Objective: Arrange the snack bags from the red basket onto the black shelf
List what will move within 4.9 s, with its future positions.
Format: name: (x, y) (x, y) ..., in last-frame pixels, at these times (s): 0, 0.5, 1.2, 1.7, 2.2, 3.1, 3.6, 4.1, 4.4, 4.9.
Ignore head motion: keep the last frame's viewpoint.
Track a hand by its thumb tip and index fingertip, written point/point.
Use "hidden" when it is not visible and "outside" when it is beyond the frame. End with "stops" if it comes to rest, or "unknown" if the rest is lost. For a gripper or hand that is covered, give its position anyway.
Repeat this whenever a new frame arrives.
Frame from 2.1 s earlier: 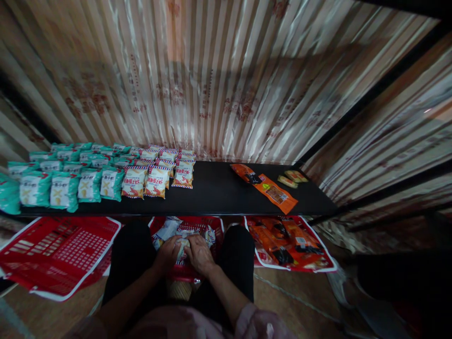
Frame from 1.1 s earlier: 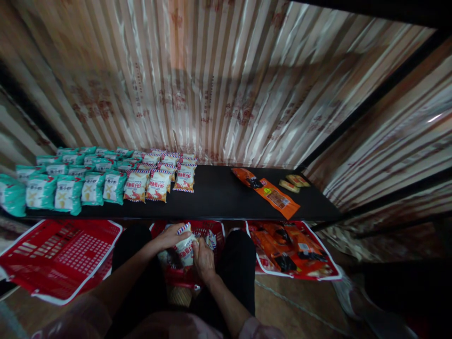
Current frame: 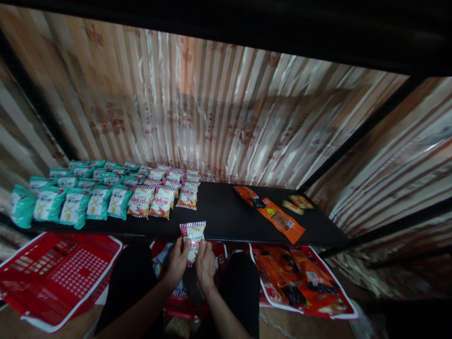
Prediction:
white and red snack bag with striped edges: (193, 241) (188, 234) (191, 222) (191, 211) (188, 204) stops
left hand: (188, 240)/(188, 238) (181, 230)/(182, 228) (183, 228)/(182, 218) (183, 224)/(182, 212) (183, 229)/(184, 213) (181, 227)/(183, 212) (181, 226)/(183, 212) (180, 220)/(183, 207) stops
right hand: (204, 242)/(199, 247) (190, 238)/(188, 236) (193, 226)/(193, 225) (193, 216)/(193, 216) (188, 210)/(193, 205) (189, 207)/(196, 200) (188, 206)/(194, 200) (190, 198)/(196, 193) (201, 191)/(199, 190) (201, 188)/(196, 186)

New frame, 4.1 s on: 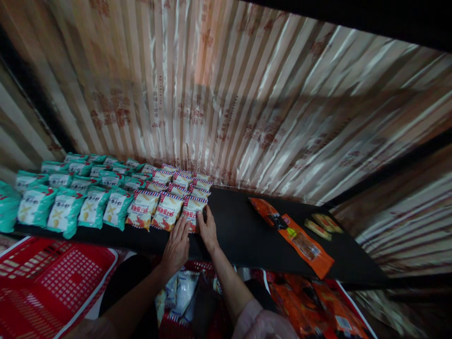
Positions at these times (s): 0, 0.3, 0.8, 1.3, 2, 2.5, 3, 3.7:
white and red snack bag with striped edges: hidden hidden hidden hidden (176, 274) (179, 278) (181, 283) (184, 295)
left hand: (187, 238)/(191, 222) (187, 238)/(191, 223) (188, 238)/(192, 222) (187, 240)/(191, 224) (169, 284)/(173, 264) unknown
right hand: (200, 212)/(205, 204) (213, 203)/(209, 199) (214, 199)/(206, 195) (208, 222)/(205, 218) (183, 284)/(179, 280) unknown

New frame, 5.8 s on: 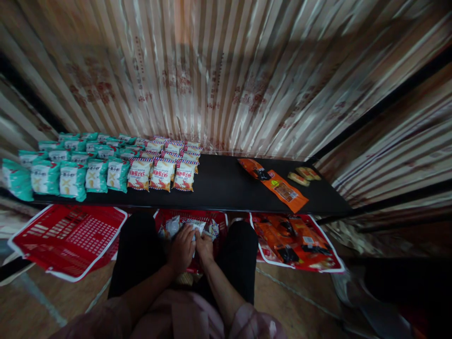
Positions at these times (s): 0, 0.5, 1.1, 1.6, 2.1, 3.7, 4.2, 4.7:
white and red snack bag with striped edges: (194, 233) (193, 236) (194, 237) (192, 240) (188, 244) (198, 231) (195, 231) (193, 227)
left hand: (192, 241)/(195, 230) (194, 255)/(195, 234) (190, 248)/(194, 232) (192, 242)/(196, 232) (189, 236)/(195, 235) (199, 231)/(196, 226) (190, 230)/(190, 226) (187, 225)/(187, 222)

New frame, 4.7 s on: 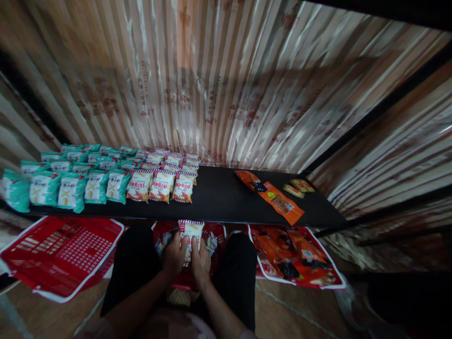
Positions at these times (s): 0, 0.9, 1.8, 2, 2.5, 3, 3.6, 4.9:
white and red snack bag with striped edges: (191, 239) (196, 226) (194, 219) (195, 215) (210, 199) (214, 186) (214, 174) (208, 163)
left hand: (185, 237)/(185, 235) (191, 235)/(190, 222) (188, 221)/(188, 217) (189, 218)/(188, 214) (203, 200)/(203, 198) (208, 190)/(205, 186) (210, 181)/(209, 178) (210, 172)/(206, 169)
right hand: (195, 239)/(193, 240) (202, 228)/(198, 227) (196, 226)/(200, 216) (198, 222)/(199, 215) (213, 202)/(212, 200) (217, 188)/(217, 188) (216, 178)/(217, 179) (210, 166)/(211, 164)

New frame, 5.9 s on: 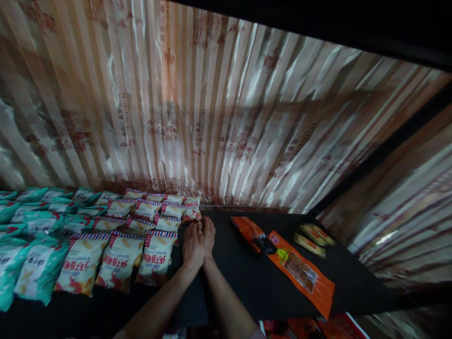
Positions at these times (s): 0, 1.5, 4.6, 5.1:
left hand: (198, 233)/(198, 225) (180, 299)/(188, 284) outside outside
right hand: (200, 225)/(203, 218) (194, 287)/(187, 276) outside outside

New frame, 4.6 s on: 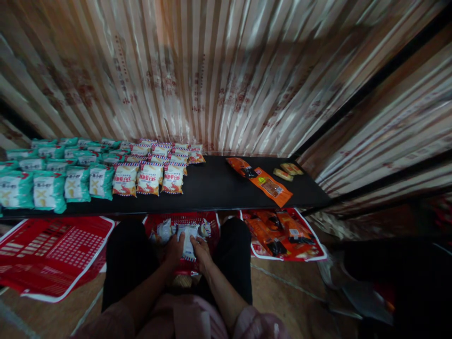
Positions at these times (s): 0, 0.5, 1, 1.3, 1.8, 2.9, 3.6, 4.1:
right hand: (190, 234)/(190, 237) (191, 235)/(189, 241) (188, 238)/(189, 244) (189, 239)/(190, 245) (191, 238)/(193, 244) (191, 237)/(195, 245) (191, 235)/(203, 225) (189, 238)/(185, 234)

